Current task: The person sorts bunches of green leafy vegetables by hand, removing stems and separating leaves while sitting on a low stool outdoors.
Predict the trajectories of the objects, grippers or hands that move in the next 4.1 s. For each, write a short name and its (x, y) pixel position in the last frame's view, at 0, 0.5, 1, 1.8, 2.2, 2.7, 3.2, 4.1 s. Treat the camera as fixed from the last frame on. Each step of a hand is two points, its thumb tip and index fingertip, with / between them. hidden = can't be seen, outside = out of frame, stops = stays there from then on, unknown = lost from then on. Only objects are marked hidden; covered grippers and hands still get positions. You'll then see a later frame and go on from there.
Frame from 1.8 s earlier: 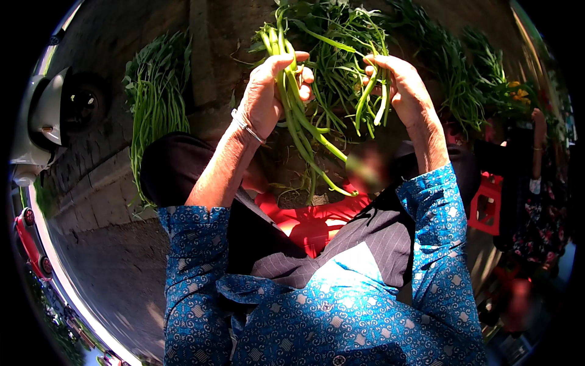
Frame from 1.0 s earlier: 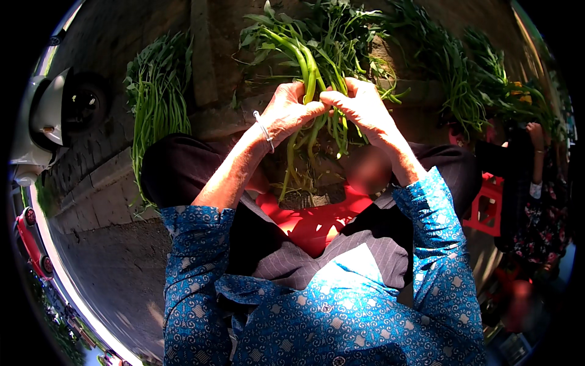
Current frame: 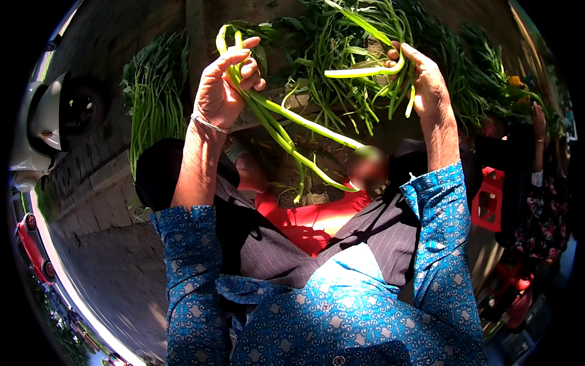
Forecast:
bunch of water spinach stalks: (243, 84) (276, 99) (290, 94) (298, 100) (296, 99) (292, 97) (286, 96) (290, 101)
bunch of leafy water spinach stalks: (393, 48) (387, 43) (372, 48) (383, 46) (385, 44) (388, 44) (388, 46) (377, 49)
left hand: (245, 52)/(263, 41) (298, 76)/(305, 72) (311, 81)/(313, 77) (328, 105)/(325, 105) (325, 105)/(322, 106) (320, 102)/(317, 104) (312, 93)/(309, 96) (311, 96)/(314, 91)
right hand: (405, 44)/(391, 44) (400, 40)/(384, 43) (383, 41)/(365, 44) (393, 40)/(378, 44) (394, 38)/(379, 39) (399, 39)/(383, 38) (398, 41)/(383, 42) (387, 43)/(368, 44)

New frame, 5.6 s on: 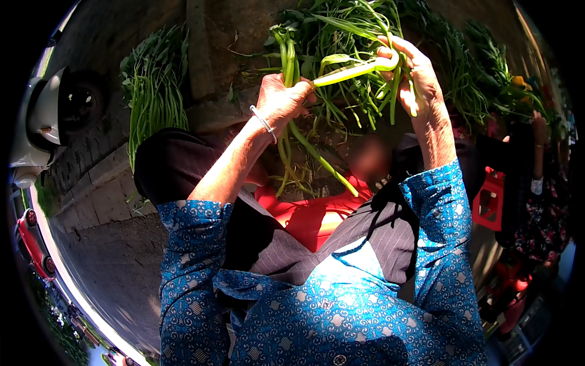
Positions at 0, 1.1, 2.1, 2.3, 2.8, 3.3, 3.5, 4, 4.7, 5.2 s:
bunch of water spinach stalks: (289, 93) (291, 94) (291, 92) (291, 91) (254, 65) (254, 66) (250, 57) (300, 68) (317, 81) (295, 87)
bunch of leafy water spinach stalks: (386, 44) (373, 46) (377, 43) (380, 43) (400, 43) (410, 39) (409, 39) (359, 52) (339, 77) (321, 81)
left hand: (311, 85)/(310, 86) (318, 86)/(318, 81) (317, 98)/(316, 98) (316, 98)/(315, 97) (285, 63)/(286, 64) (283, 56)/(288, 57) (268, 39)/(287, 48) (320, 71)/(324, 73) (335, 112)/(327, 104) (308, 88)/(316, 93)
right hand: (395, 37)/(379, 38) (380, 37)/(363, 42) (384, 36)/(369, 43) (385, 38)/(370, 44) (412, 41)/(394, 41) (423, 39)/(403, 38) (412, 38)/(400, 37) (353, 62)/(348, 64) (328, 93)/(333, 88) (320, 96)/(318, 100)

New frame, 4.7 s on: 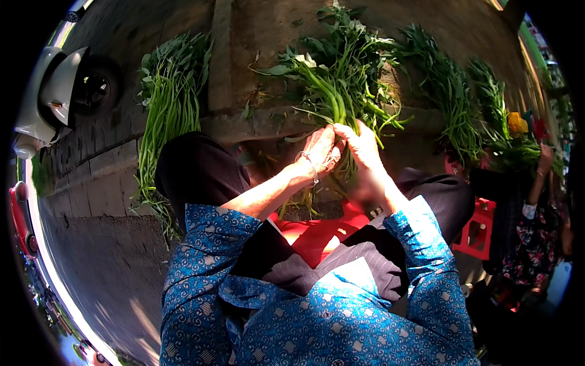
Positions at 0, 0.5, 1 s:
bunch of water spinach stalks: (329, 112) (309, 115) (304, 120)
bunch of leafy water spinach stalks: (349, 110) (332, 112) (329, 117)
left hand: (343, 142)/(336, 133) (321, 117)/(326, 123) (320, 119)/(324, 119)
right hand: (339, 123)/(343, 119) (331, 125)/(328, 129) (327, 124)/(321, 128)

